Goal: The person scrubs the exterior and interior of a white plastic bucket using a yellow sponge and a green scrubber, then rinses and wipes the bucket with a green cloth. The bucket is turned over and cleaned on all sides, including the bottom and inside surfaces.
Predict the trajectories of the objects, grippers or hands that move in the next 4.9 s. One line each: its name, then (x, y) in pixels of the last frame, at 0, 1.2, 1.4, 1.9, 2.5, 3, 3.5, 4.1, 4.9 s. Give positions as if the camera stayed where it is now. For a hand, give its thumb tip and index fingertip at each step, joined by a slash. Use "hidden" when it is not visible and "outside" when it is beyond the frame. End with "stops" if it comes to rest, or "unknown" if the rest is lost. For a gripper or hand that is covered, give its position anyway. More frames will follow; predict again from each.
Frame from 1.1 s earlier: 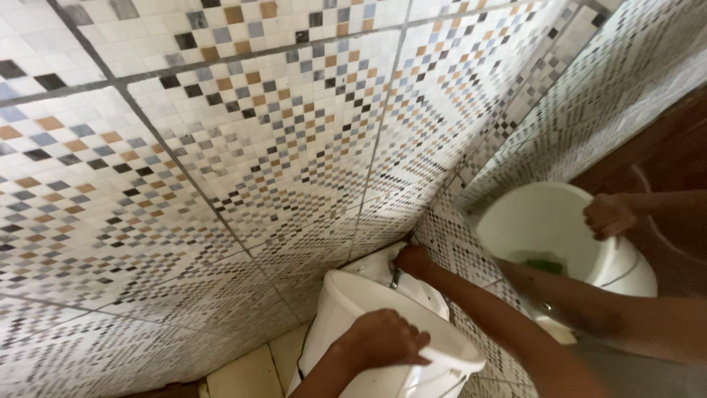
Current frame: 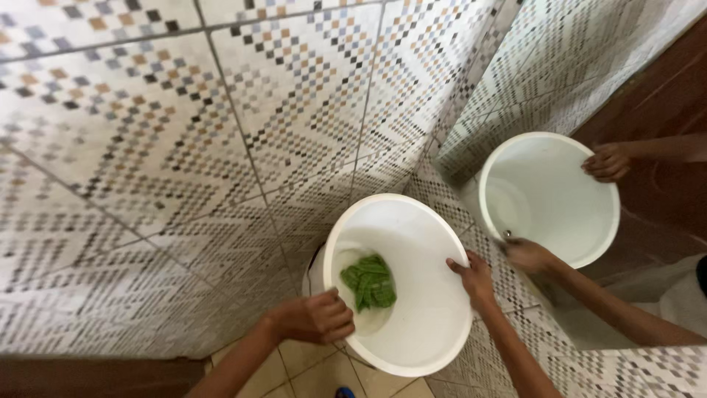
white plastic bucket: (392, 284) (406, 304) (408, 302) (407, 300) (407, 294) (408, 301) (405, 298) (406, 294) (391, 298)
green cloth: (369, 283) (372, 309) (378, 306) hidden hidden (384, 351) (382, 279) (385, 271) (390, 259)
left hand: (346, 325)/(339, 323) (363, 272)/(370, 246) (365, 268)/(371, 245) (369, 259)/(370, 250) (370, 259)/(371, 246) (367, 258)/(367, 248) (365, 262)/(368, 249) (367, 252)/(369, 241) (372, 231)/(384, 224)
right hand: (447, 262)/(449, 256) (371, 300)/(371, 284) (351, 305)/(353, 292) (358, 263)/(362, 254) (341, 285)/(336, 287) (389, 344)/(392, 350) (382, 287)/(378, 261) (352, 284)/(346, 280) (389, 278)/(383, 259)

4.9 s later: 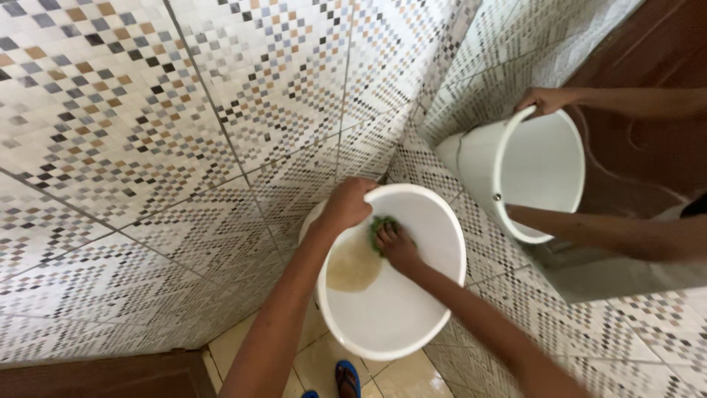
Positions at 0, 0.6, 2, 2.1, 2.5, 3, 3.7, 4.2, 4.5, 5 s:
green cloth: (384, 233) hidden (344, 313) (342, 308) (388, 269) (385, 290) (381, 324) (377, 241) (371, 265) (357, 324)
left hand: (365, 205)/(377, 197) (376, 209)/(388, 198) (323, 277)/(317, 239) (324, 267)/(322, 227) (339, 257)/(353, 219) (351, 257)/(361, 214) (345, 243)/(357, 210) (349, 245)/(358, 211) (349, 248)/(361, 211) (342, 231)/(355, 202)
right hand: (382, 252)/(375, 234) (327, 248)/(316, 249) (333, 337)/(340, 304) (342, 318)/(343, 315) (397, 266)/(394, 259) (329, 263)/(326, 258) (380, 333)/(369, 314) (368, 263)/(364, 253) (325, 266)/(325, 253) (353, 310)/(350, 306)

